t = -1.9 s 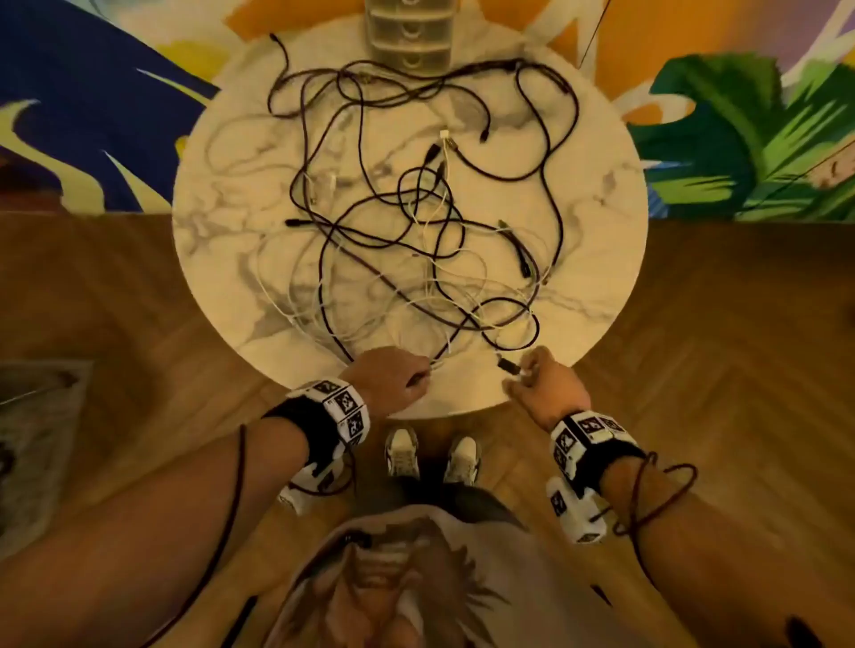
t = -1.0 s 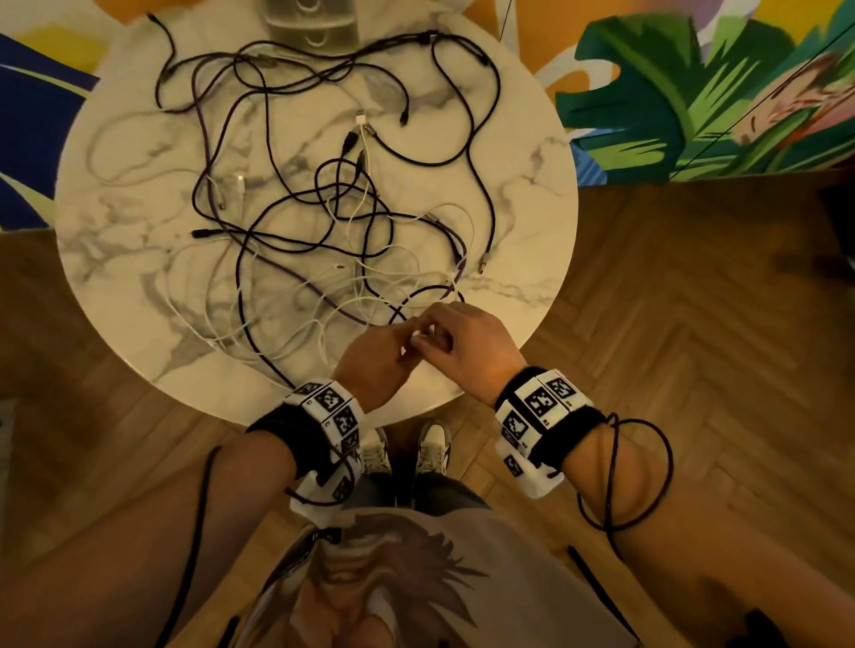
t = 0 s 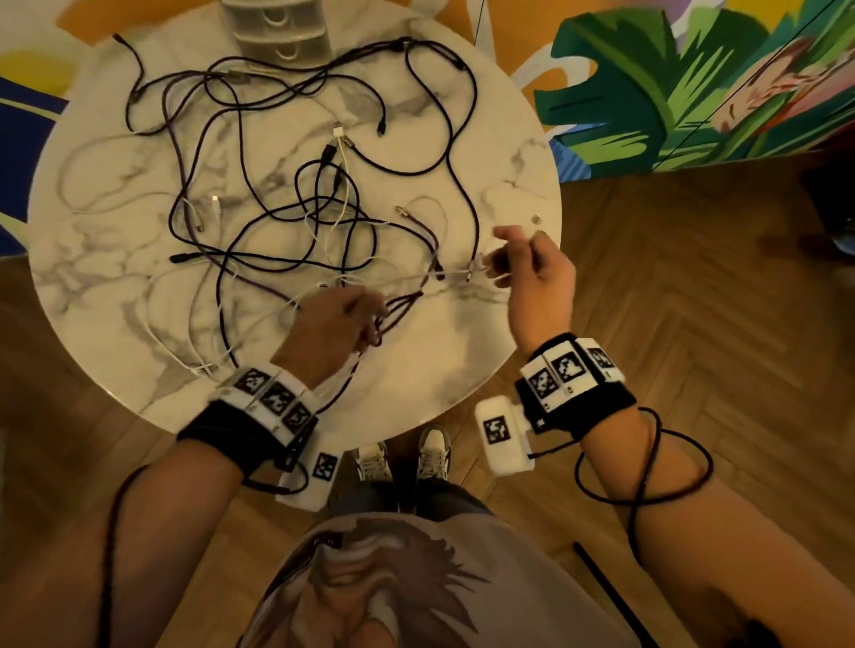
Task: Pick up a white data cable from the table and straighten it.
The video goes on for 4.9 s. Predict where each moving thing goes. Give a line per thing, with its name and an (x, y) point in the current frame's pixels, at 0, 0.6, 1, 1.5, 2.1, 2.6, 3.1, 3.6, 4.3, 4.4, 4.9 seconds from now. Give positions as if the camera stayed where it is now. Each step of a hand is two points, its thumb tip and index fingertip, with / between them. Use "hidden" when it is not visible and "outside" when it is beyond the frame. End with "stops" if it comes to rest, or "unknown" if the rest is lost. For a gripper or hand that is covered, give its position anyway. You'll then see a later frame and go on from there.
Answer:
white data cable: (407, 281) (389, 290) (399, 270) (413, 263) (381, 220) (419, 173) (394, 307) (364, 223) (436, 244) (490, 259) (645, 207)
left hand: (377, 295)/(386, 317) (430, 354)/(421, 371) (365, 254)/(350, 286) (371, 326)/(364, 346) (392, 244)/(379, 261) (293, 239)/(297, 254) (325, 274)/(326, 284) (311, 279)/(314, 284) (190, 176)/(206, 227) (244, 177)/(243, 231) (431, 183)/(425, 236)
right hand: (514, 236)/(501, 232) (448, 234)/(487, 279) (506, 242)/(509, 256) (449, 155)/(481, 201) (378, 215)/(388, 251) (542, 67)/(556, 146) (440, 241)/(445, 215) (402, 152)/(421, 205) (443, 276)/(477, 296) (500, 284)/(511, 307) (665, 294)/(620, 291)

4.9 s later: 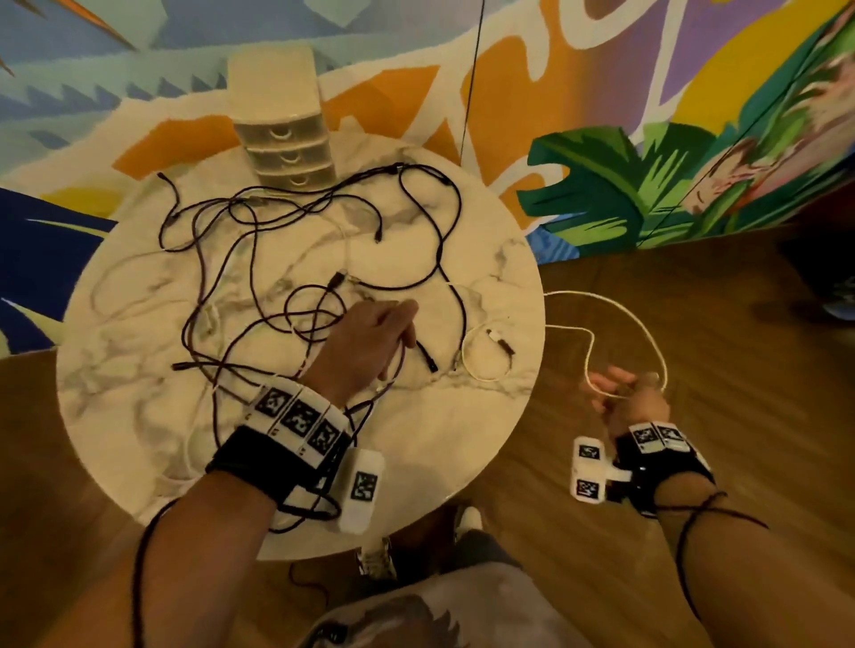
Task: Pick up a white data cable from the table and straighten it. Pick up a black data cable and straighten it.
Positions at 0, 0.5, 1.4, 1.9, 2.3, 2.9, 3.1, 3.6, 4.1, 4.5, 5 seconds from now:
white data cable: (608, 305) (821, 165) (722, 289) (755, 297) (736, 326) (743, 351) (739, 352) (637, 371) (570, 385) (548, 374) (548, 356)
short black data cable: (440, 254) (440, 254) (440, 254) (440, 254) (440, 254) (440, 254) (440, 254) (459, 254) (472, 234) (497, 212) (510, 199)
left hand: (411, 297)/(408, 342) (598, 173)/(593, 223) (735, 204)/(729, 217) (763, 180)/(764, 185) (798, 261)/(806, 263) (804, 269)/(813, 265) (818, 248)/(810, 243) (455, 366)/(440, 372) (500, 356)/(482, 355) (516, 297)/(512, 303) (543, 267)/(541, 273)
right hand: (647, 377)/(604, 376) (843, 271)/(797, 261) (680, 359)/(670, 376) (672, 390)/(676, 406) (652, 367)/(644, 318) (698, 278)/(692, 307) (711, 265)/(700, 296) (619, 286)/(580, 319) (562, 321)/(540, 327) (503, 336)/(483, 340) (487, 298)/(488, 319)

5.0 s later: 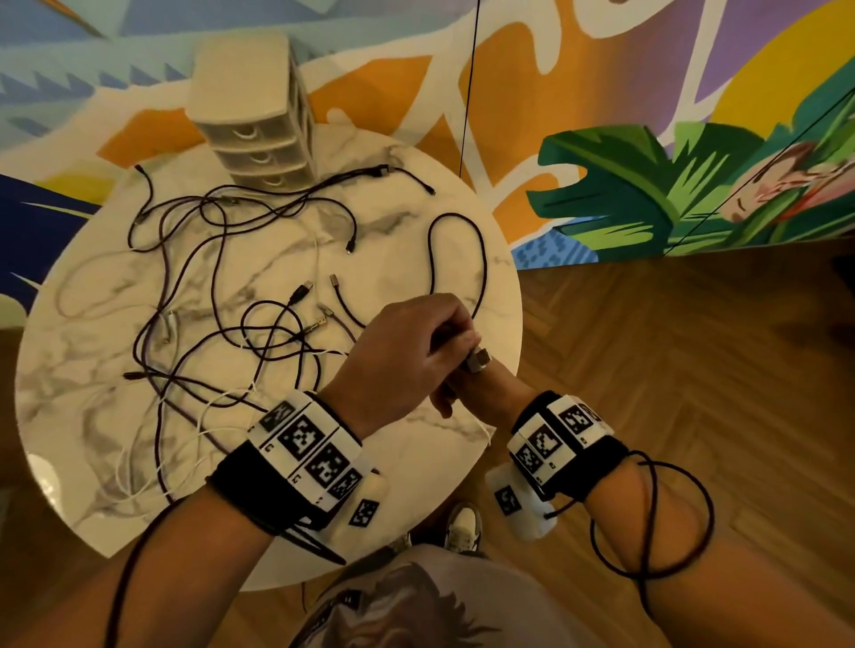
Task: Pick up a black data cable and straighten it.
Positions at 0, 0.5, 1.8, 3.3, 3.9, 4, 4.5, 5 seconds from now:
white data cable: (484, 425) (524, 407) (503, 417) (700, 432) (689, 384) (682, 383) (757, 334) (716, 405)
short black data cable: (454, 240) (456, 290) (440, 253) (725, 445) (748, 410) (726, 400) (738, 437) (751, 429)
left hand: (476, 330)/(473, 338) (453, 398)/(459, 405) (462, 332)/(450, 336) (758, 362)/(787, 353) outside/(836, 319) outside/(821, 295) (765, 394)/(683, 389) (827, 315)/(799, 332)
right hand: (426, 349)/(419, 376) (505, 286)/(517, 346) (507, 272)/(463, 300) (797, 294)/(723, 302) (617, 402)/(646, 422) (633, 419)/(653, 446) (650, 417)/(665, 452) (633, 445)/(656, 483)

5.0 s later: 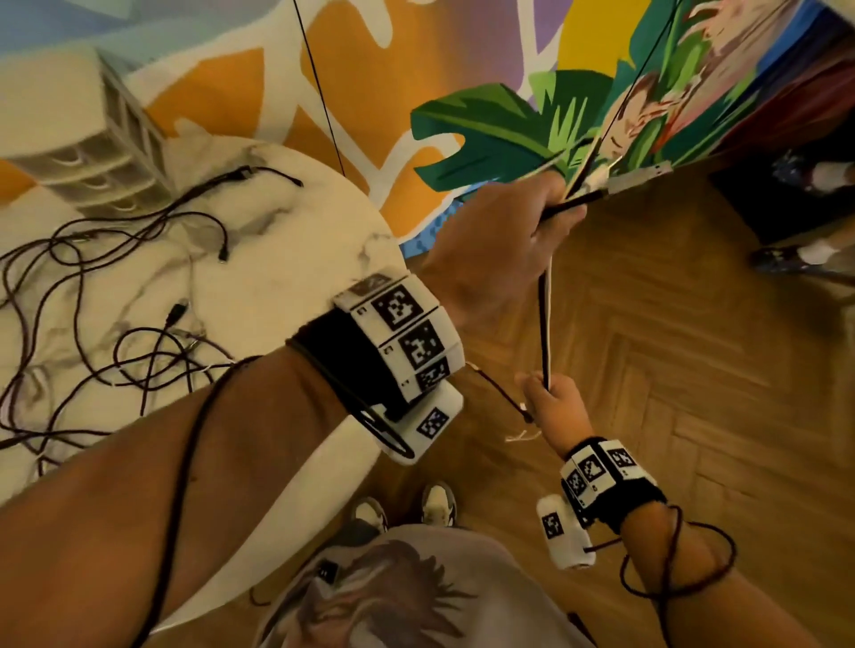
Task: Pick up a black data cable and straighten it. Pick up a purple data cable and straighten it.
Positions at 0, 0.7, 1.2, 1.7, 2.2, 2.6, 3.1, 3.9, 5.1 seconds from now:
white data cable: (549, 314) (518, 304) (518, 301) (516, 325) (471, 285) (500, 329) (455, 412) (399, 436) (389, 449)
short black data cable: (542, 321) (511, 291) (443, 237) (448, 286) (465, 332) (471, 337) (463, 418) (426, 439) (396, 448)
long black data cable: (150, 363) (150, 363) (150, 363) (150, 363) (150, 363) (150, 363) (150, 363) (150, 363) (137, 378)
left hand: (578, 202)/(558, 223) (524, 94)/(494, 128) (478, 59)/(450, 100) (497, 150)/(478, 178) (480, 227)/(478, 253) (457, 197)/(429, 215) (478, 351)/(496, 316) (420, 346)/(414, 349) (279, 413)/(288, 407)
right hand: (516, 374)/(538, 403) (508, 415)/(521, 443) (546, 464)/(551, 479) (524, 449)/(549, 440) (446, 289)/(453, 321) (510, 399)/(522, 415) (425, 290)/(405, 281) (409, 364)/(404, 390) (381, 361)/(371, 402)

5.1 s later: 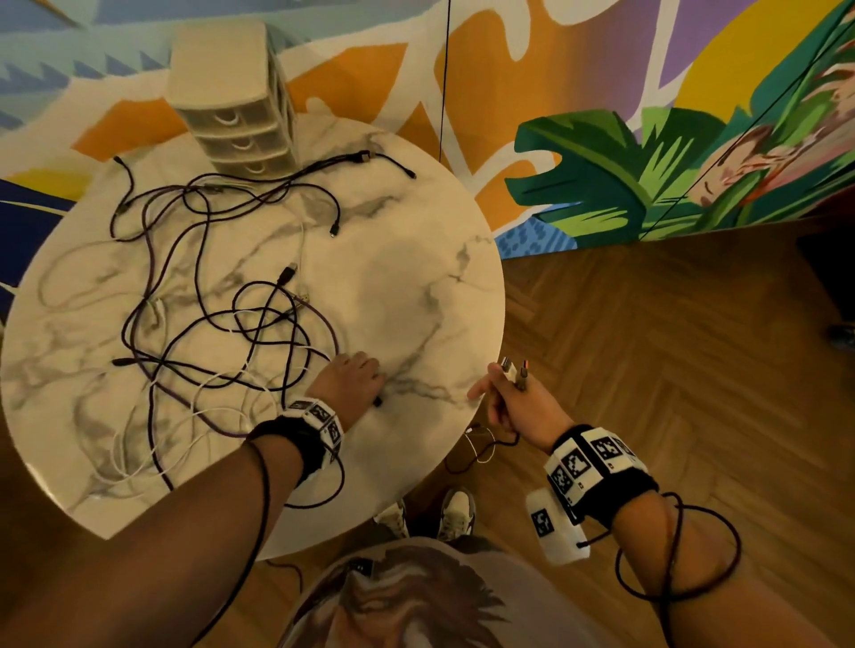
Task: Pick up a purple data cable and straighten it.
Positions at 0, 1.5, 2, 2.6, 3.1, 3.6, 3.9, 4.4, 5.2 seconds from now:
white data cable: (481, 444) (451, 438) (505, 370) (471, 364) hidden hidden hidden hidden hidden
short black data cable: (488, 445) (480, 374) (496, 371) (469, 362) (456, 358) (445, 354) (441, 386) (426, 386) (429, 380)
long black data cable: (267, 327) (341, 347) (371, 345) (342, 358) (345, 305) (348, 311) (337, 303) (325, 331) (338, 337)
left hand: (371, 387)/(375, 383) (338, 359)/(340, 353) (348, 341)/(354, 343) (356, 364)/(349, 362) (391, 321)/(398, 313) (315, 356)/(313, 361) (323, 339)/(322, 357) (303, 380)/(310, 376) (339, 374)/(342, 397)
right hand: (488, 359)/(469, 396) (535, 263)/(504, 321) (559, 271)/(531, 326) (498, 276)/(483, 328) (396, 297)/(397, 341) (450, 262)/(433, 285) (427, 295)/(392, 325) (382, 292)/(356, 335) (446, 272)/(405, 296)

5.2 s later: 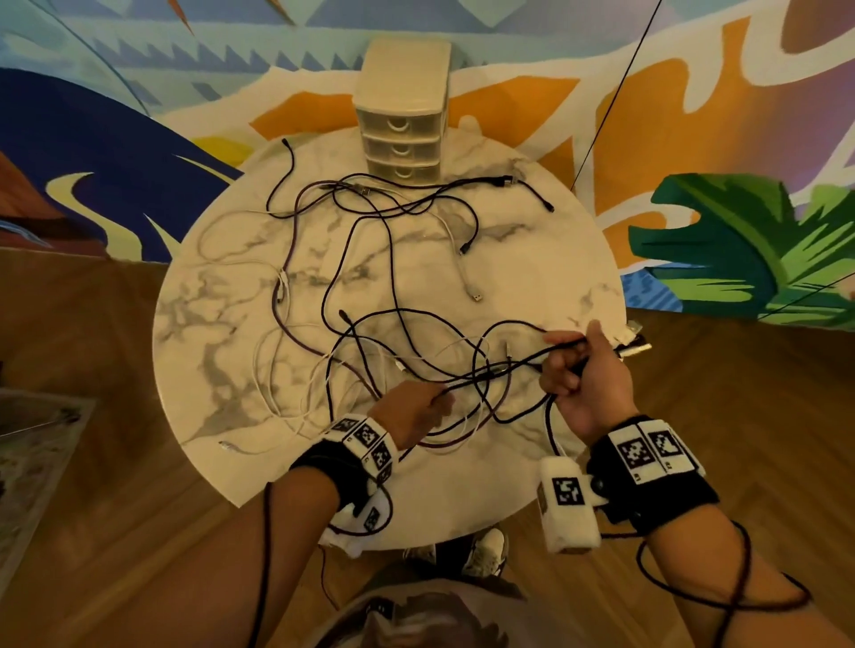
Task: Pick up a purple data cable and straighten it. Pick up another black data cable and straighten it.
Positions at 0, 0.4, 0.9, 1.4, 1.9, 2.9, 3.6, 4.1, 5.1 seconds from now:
short black data cable: (549, 428) (531, 450) (544, 467) (577, 408) hidden hidden (535, 415) (534, 441) hidden
long black data cable: (492, 367) (479, 372) (468, 367) (510, 339) (549, 334) (532, 317) (494, 318) (479, 315) (440, 278)
purple data cable: (286, 331) (286, 331) (286, 331) (286, 331) (286, 331) (286, 331) (286, 331) (286, 331) (357, 413)
left hand: (450, 392)/(446, 415) (463, 374)/(447, 404) (473, 388)/(447, 404) (410, 382)/(405, 386) (447, 371)/(444, 376) (423, 401)/(418, 401) (373, 363)/(376, 360) (409, 350)/(400, 369) (328, 279)/(347, 304)
right hand: (593, 322)/(546, 337) (549, 330)/(481, 345) (470, 373)/(460, 384) (596, 293)/(576, 306) (502, 367)/(486, 407) (462, 349)/(432, 386) (583, 271)/(541, 313) (547, 307)/(486, 324) (471, 384)/(462, 392)

